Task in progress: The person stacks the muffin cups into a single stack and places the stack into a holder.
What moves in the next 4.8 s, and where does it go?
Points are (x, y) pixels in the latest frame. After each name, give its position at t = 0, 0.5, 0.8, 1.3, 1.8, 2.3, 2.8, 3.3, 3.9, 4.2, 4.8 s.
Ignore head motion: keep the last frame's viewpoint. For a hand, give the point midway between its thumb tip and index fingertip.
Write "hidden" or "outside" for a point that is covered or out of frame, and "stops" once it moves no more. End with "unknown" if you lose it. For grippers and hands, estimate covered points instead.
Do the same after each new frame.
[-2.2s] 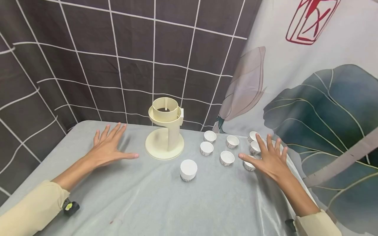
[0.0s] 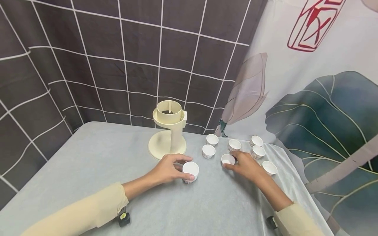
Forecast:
white paper muffin cup: (228, 160) (228, 160) (228, 157) (214, 155) (200, 159) (193, 165) (191, 169) stops
right hand: (228, 164) (230, 165) (228, 158) (213, 155) (199, 160) (193, 167) (193, 171) (193, 172) (193, 172) (194, 172) (199, 172)

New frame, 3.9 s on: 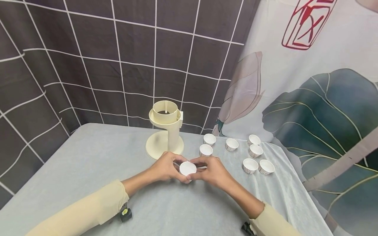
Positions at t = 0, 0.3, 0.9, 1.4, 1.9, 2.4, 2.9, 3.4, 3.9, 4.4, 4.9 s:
white paper muffin cup: (206, 151) (206, 151) (206, 151) (206, 151) (206, 151) (206, 151) (206, 150) (204, 152) (201, 154) (198, 154) (194, 159)
right hand: (190, 172) (191, 172) (196, 172) (207, 157) (210, 152) (207, 155) (207, 153) (205, 153) (203, 154) (200, 155) (196, 160)

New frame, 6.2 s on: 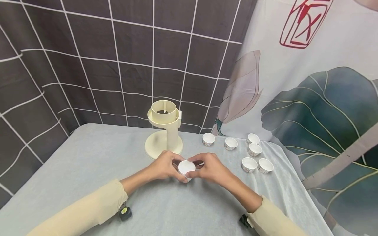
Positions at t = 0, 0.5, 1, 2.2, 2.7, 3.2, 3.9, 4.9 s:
white paper muffin cup: (209, 139) (209, 139) (209, 139) (209, 139) (209, 138) (208, 138) (208, 140) (201, 150)
right hand: (189, 170) (188, 170) (190, 171) (211, 140) (210, 142) (210, 142) (210, 143) (202, 149)

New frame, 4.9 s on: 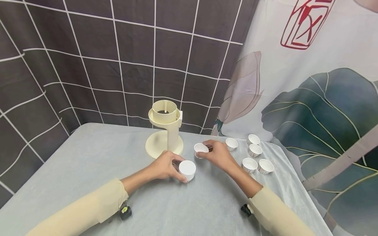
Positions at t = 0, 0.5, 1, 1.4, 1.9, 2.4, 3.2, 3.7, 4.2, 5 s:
white paper muffin cup: (201, 150) (198, 152) (192, 159) (188, 165) stops
right hand: (202, 149) (198, 152) (193, 160) (190, 166) (189, 169) (189, 169) (191, 169) (198, 169) (205, 168) (222, 164)

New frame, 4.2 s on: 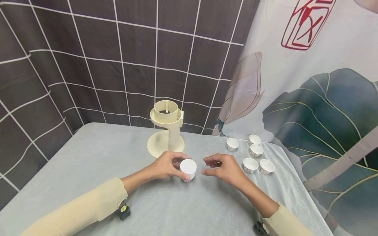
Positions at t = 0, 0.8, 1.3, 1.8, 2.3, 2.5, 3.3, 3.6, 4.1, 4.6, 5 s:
white paper muffin cup: (250, 165) (250, 165) (250, 165) (250, 165) (250, 165) (247, 161) (243, 161) (240, 161) (238, 160) (235, 156) (226, 152)
right hand: (206, 167) (222, 164) (235, 162) (243, 160) (247, 163) (248, 164) (246, 166) (241, 168) (241, 167) (238, 162) (228, 158)

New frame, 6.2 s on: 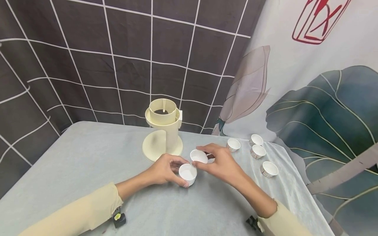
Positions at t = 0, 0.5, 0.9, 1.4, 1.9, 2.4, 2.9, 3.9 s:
white paper muffin cup: (199, 158) (191, 166) (190, 170) stops
right hand: (198, 157) (189, 165) (188, 170) (187, 173) (187, 174) (187, 174) (188, 174) (206, 171)

